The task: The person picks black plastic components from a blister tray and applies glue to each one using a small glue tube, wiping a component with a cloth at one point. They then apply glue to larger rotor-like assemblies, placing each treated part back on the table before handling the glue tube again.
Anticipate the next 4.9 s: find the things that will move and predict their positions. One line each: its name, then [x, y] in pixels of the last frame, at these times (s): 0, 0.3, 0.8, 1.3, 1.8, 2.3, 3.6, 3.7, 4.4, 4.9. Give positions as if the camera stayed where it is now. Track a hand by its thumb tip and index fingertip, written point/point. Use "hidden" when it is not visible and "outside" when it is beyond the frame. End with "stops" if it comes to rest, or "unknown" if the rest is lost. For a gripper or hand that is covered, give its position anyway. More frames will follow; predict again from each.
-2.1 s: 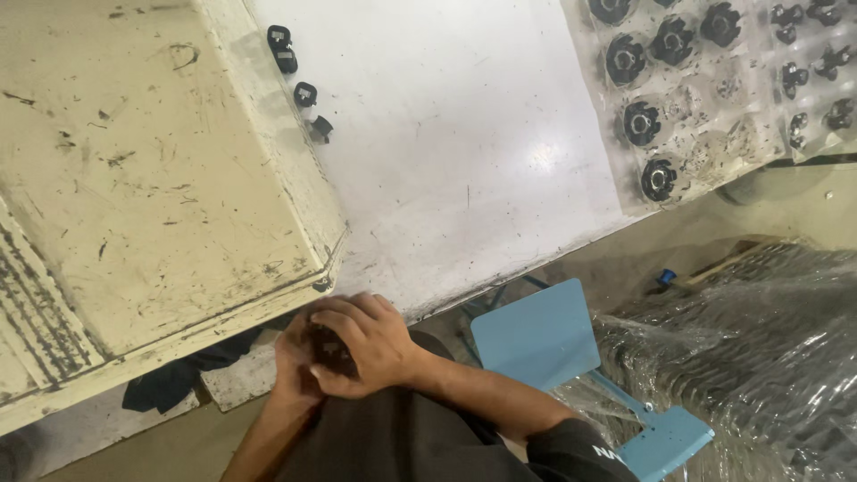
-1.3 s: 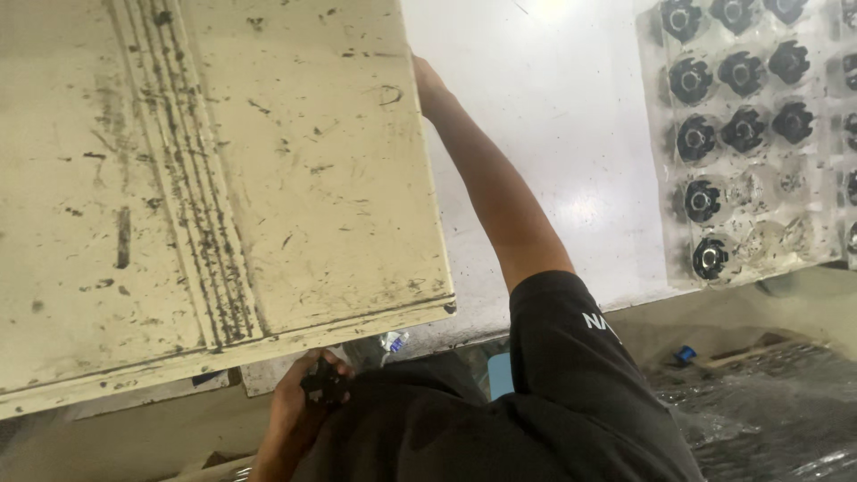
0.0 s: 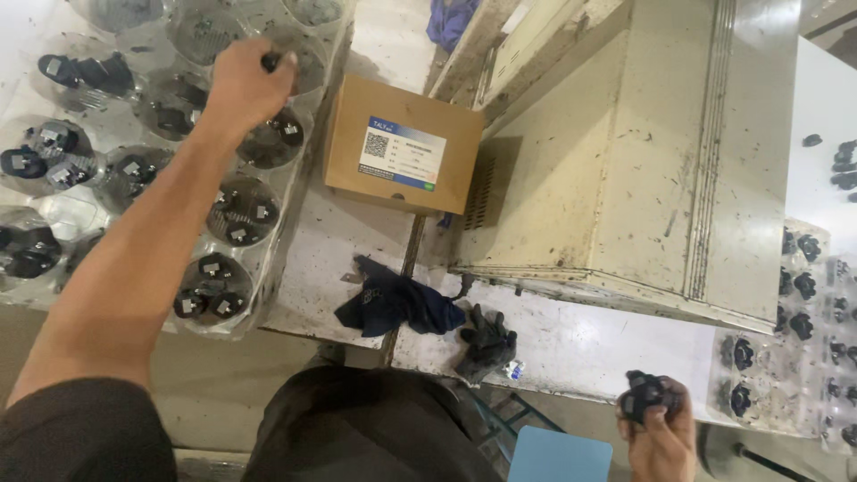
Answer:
handful of black plastic components: [273, 62] [311, 54] hidden hidden hidden hidden hidden hidden hidden hidden
handful of black plastic components: [648, 398] [474, 346] [249, 30] [213, 31] hidden hidden hidden hidden hidden hidden
round black plastic component: hidden hidden hidden hidden hidden hidden [554, 337] [527, 366] [280, 428] [299, 381]
left hand: [296, 54]/[284, 69] [328, 61]/[320, 35] [17, 298]/[1, 289] [230, 395]/[213, 392] [249, 323]/[232, 316] [337, 365]/[322, 353] [286, 400]/[278, 380] [269, 408]/[266, 383] [262, 448]/[267, 421] [295, 398]/[294, 359]
right hand: [657, 401]/[659, 380] [490, 379]/[498, 336] [218, 44]/outside [186, 30]/outside [410, 331]/[404, 295] [586, 367]/[593, 346] [557, 313]/[564, 315] [526, 346]/[532, 347] [288, 442]/[300, 402] [496, 368]/[503, 346]

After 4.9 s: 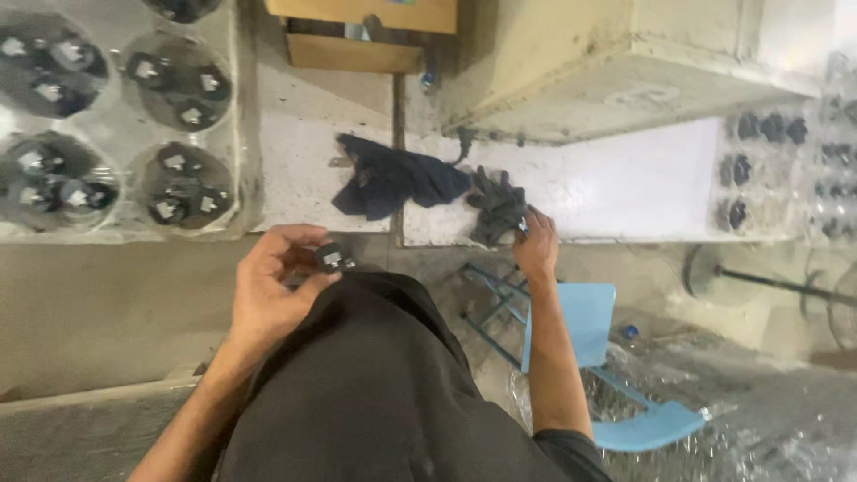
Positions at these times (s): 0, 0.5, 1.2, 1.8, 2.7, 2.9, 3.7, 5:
round black plastic component: [331, 257] [301, 202] outside outside outside outside outside outside
small white glue tube: [524, 222] [555, 234] [230, 169] outside outside outside [192, 144] outside
left hand: [332, 274]/[320, 235] [304, 223]/[290, 184] outside outside outside outside outside outside
right hand: [516, 224]/[521, 200] [557, 217]/[571, 213] [215, 169]/[226, 154] outside outside outside [168, 137]/[190, 115] outside

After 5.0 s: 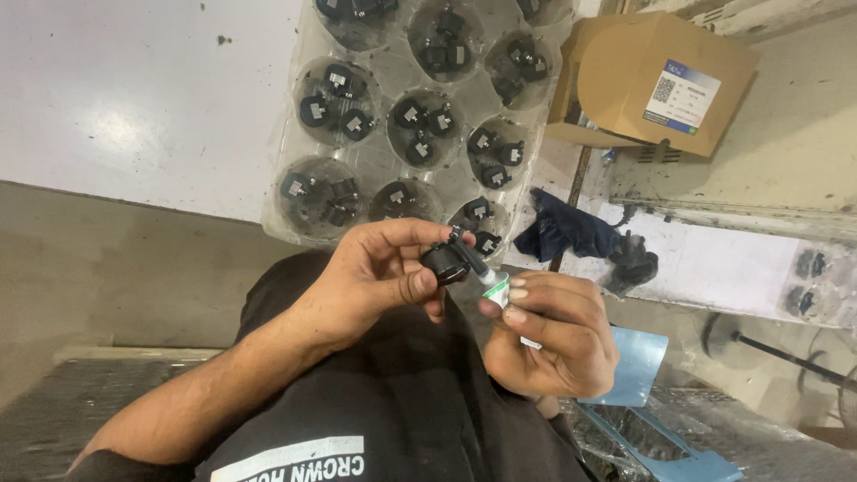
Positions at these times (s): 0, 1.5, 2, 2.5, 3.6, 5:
small white glue tube: [501, 295] [572, 306] [681, 345] [624, 311] [585, 283] [661, 333]
dark navy cloth: [562, 230] [562, 230] [562, 230] [569, 230] [564, 246] [605, 277]
right hand: [503, 289]/[519, 309] [566, 298]/[588, 316] [686, 340]/[703, 359] [623, 306]/[632, 309] [594, 295]/[583, 291] [641, 347]/[664, 351]

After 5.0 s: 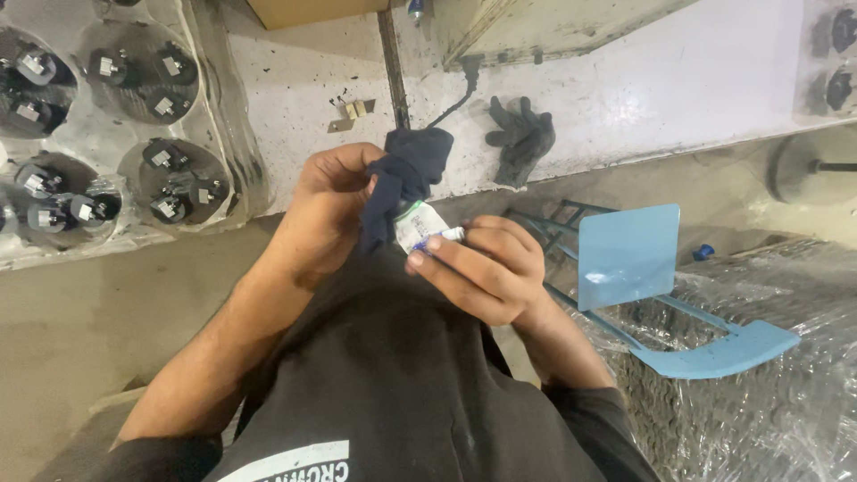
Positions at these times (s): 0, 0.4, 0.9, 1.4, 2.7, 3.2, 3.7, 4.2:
small white glue tube: [422, 229] [436, 231] [444, 228] [463, 178] [389, 137] [224, 129] [141, 161] [98, 205]
dark navy cloth: [402, 174] [411, 173] [429, 156] [403, 123] [368, 87] stops
round black plastic component: outside outside outside outside outside outside outside [5, 215]
left hand: [386, 182]/[393, 177] [395, 182]/[408, 175] [401, 191]/[411, 172] [416, 184]/[399, 175] [261, 178]/[286, 141] outside outside [21, 231]/outside
right hand: [411, 256]/[417, 255] [425, 266]/[443, 256] [439, 254]/[470, 223] [456, 200]/[455, 177] [399, 152]/[408, 130] [221, 145]/[240, 89] [141, 177]/[161, 140] [97, 217]/[120, 188]

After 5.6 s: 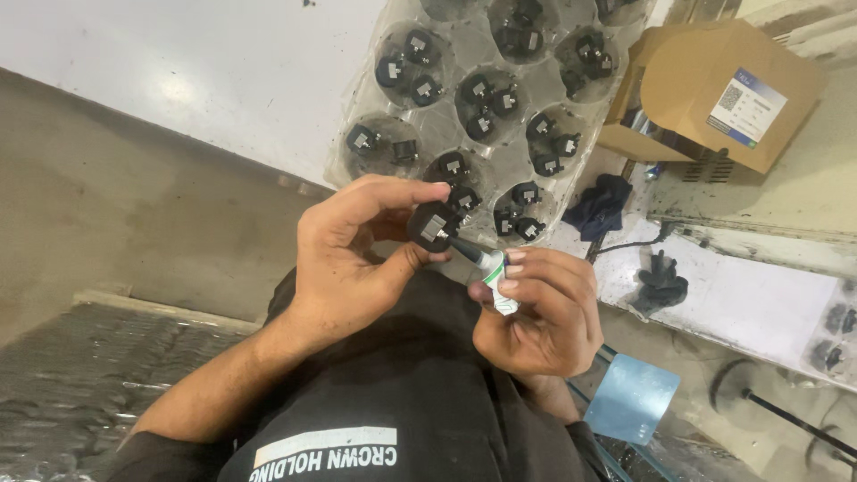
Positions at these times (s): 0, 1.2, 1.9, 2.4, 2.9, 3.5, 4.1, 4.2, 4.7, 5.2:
small white glue tube: [495, 274] [491, 262] [510, 270] [497, 266] [487, 269] [527, 262] [535, 264] [512, 259] [478, 219] [466, 218]
round black plastic component: [433, 226] [428, 212] [453, 242] [448, 240] [434, 241] [387, 181] [390, 177] stops
left hand: [440, 243]/[441, 191] [437, 236]/[439, 176] [441, 260]/[462, 216] [438, 259]/[459, 218] [412, 246]/[454, 227] [372, 188]/[388, 164] [420, 205]/[426, 179] [455, 235]/[462, 205] [460, 238]/[462, 215] [445, 211]/[448, 198]
right hand: [489, 266]/[512, 279] [486, 261]/[507, 270] [507, 267]/[524, 274] [499, 266]/[508, 269] [483, 268]/[496, 272] [510, 267]/[544, 268] [527, 274]/[554, 267] [514, 273]/[534, 255] [497, 217]/[484, 202] [495, 228]/[488, 202]

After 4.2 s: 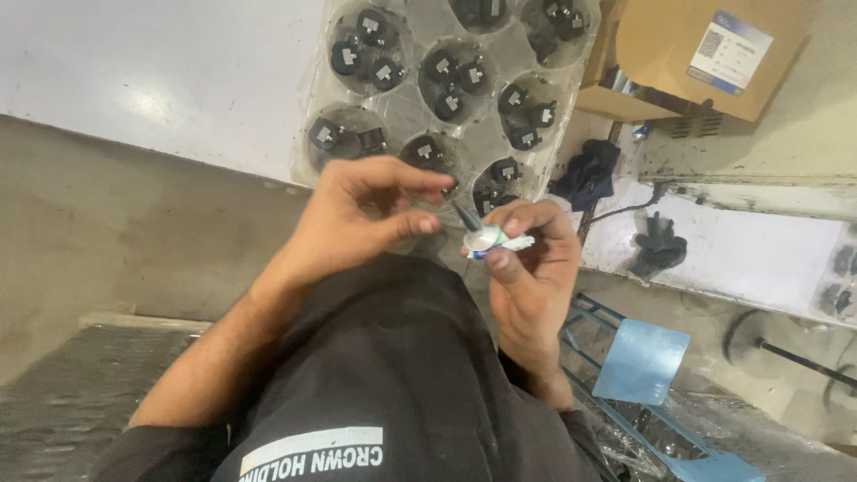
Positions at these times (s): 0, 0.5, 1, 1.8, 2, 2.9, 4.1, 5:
small white glue tube: [489, 241] [453, 202] [442, 202] [512, 198] [504, 200] [502, 262] [474, 258] [509, 267]
round black plastic component: [372, 139] [372, 139] [372, 139] [369, 141] [377, 135] [421, 182] [424, 186] [440, 206]
left hand: [431, 221]/[436, 189] [435, 224]/[434, 200] [418, 198]/[420, 184] [376, 161]/[375, 134] [371, 138]/[380, 119] [419, 207]/[428, 155] [404, 210]/[441, 156] [428, 230]/[451, 182]
right hand: [492, 255]/[512, 234] [474, 198]/[460, 183] [474, 209]/[465, 182] [516, 204]/[524, 188] [505, 207]/[517, 186] [475, 259]/[500, 243] [453, 246]/[472, 242] [484, 256]/[513, 245]

